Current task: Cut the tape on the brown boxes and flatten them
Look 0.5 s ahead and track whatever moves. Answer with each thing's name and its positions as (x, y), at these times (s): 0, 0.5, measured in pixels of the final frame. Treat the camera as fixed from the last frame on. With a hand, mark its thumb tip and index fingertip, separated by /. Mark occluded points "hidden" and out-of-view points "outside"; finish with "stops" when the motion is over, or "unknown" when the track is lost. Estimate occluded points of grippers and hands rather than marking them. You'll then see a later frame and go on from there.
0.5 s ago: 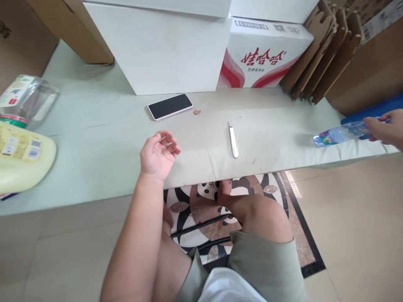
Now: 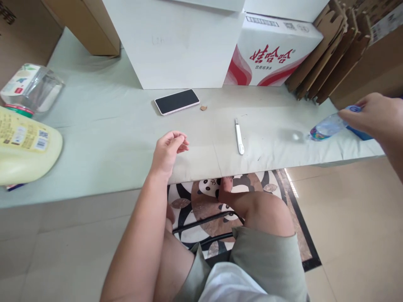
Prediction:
clear water bottle with blue label: (331, 125) (219, 156)
blue bottle cap: (354, 109) (236, 150)
left hand: (185, 137)/(185, 140) (225, 166)/(219, 144)
right hand: (332, 110)/(350, 115) (222, 154)/(232, 149)

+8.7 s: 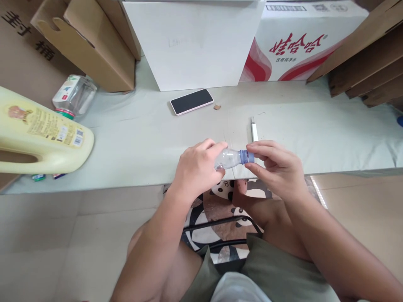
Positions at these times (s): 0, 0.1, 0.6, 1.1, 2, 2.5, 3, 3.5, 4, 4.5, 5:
clear water bottle with blue label: (222, 159) (222, 158) (226, 161) (228, 162) (234, 161) (240, 190) (367, 210) (327, 200) (265, 192) stops
blue bottle cap: (250, 157) (251, 156) (248, 158) (245, 158) (250, 149) (253, 144) outside (359, 209) (278, 193) stops
left hand: (216, 166)/(226, 148) (216, 166)/(226, 148) (217, 168)/(227, 153) (219, 172)/(227, 157) (239, 173)/(230, 161) (260, 155)/(261, 179) (224, 133)/(231, 148) (225, 131)/(232, 148) (226, 130)/(232, 145) (209, 122)/(215, 136) (96, 135)/(108, 154)
right hand: (245, 163)/(243, 153) (244, 163)/(242, 153) (244, 165)/(238, 158) (241, 164)/(239, 157) (240, 131)/(259, 155) (250, 138)/(258, 157) (383, 211)/(397, 218) (352, 205)/(358, 212) (273, 193)/(277, 191) (285, 198)/(289, 199) (185, 141)/(189, 142)

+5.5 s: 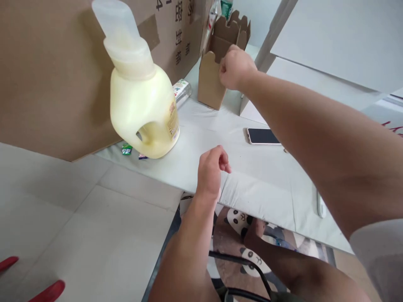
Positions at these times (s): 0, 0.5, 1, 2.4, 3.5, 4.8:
taped brown cardboard box: (215, 74) (258, 165) (259, 177) (254, 161) (282, 179) (279, 174)
left hand: (223, 151)/(225, 165) (230, 146)/(227, 141) (308, 181)/(317, 173) (269, 158)/(271, 154) (296, 189)/(285, 187) (334, 205)/(338, 191)
right hand: (221, 68)/(228, 74) (383, 197)/(362, 212) outside/(361, 208) (358, 226)/(352, 191) (389, 238)/(366, 203) unknown

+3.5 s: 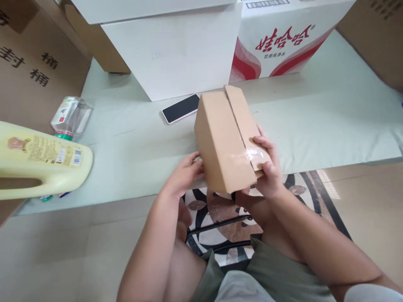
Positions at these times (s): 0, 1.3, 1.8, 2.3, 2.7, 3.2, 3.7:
taped brown cardboard box: (228, 141) (204, 155) (204, 154) (210, 153) (207, 155) (199, 144) (206, 145)
white utility knife: hidden hidden (266, 211) (259, 169) (256, 152) (253, 138) hidden
left hand: (206, 154)/(208, 154) (206, 162)/(215, 144) (207, 162)/(216, 144) (206, 162)/(215, 145) (199, 163)/(207, 145) (157, 151)/(174, 141) (176, 157)/(173, 146)

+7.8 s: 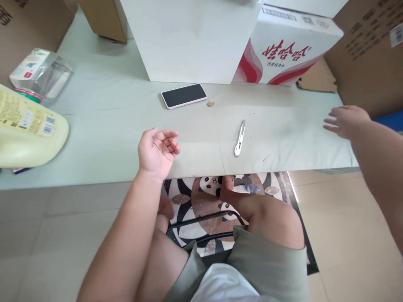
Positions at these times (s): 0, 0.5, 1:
left hand: (156, 125)/(172, 133) (111, 129)/(128, 134) (82, 128)/(94, 129)
right hand: (317, 103)/(334, 106) (204, 79)/(200, 70) (108, 84)/(107, 79)

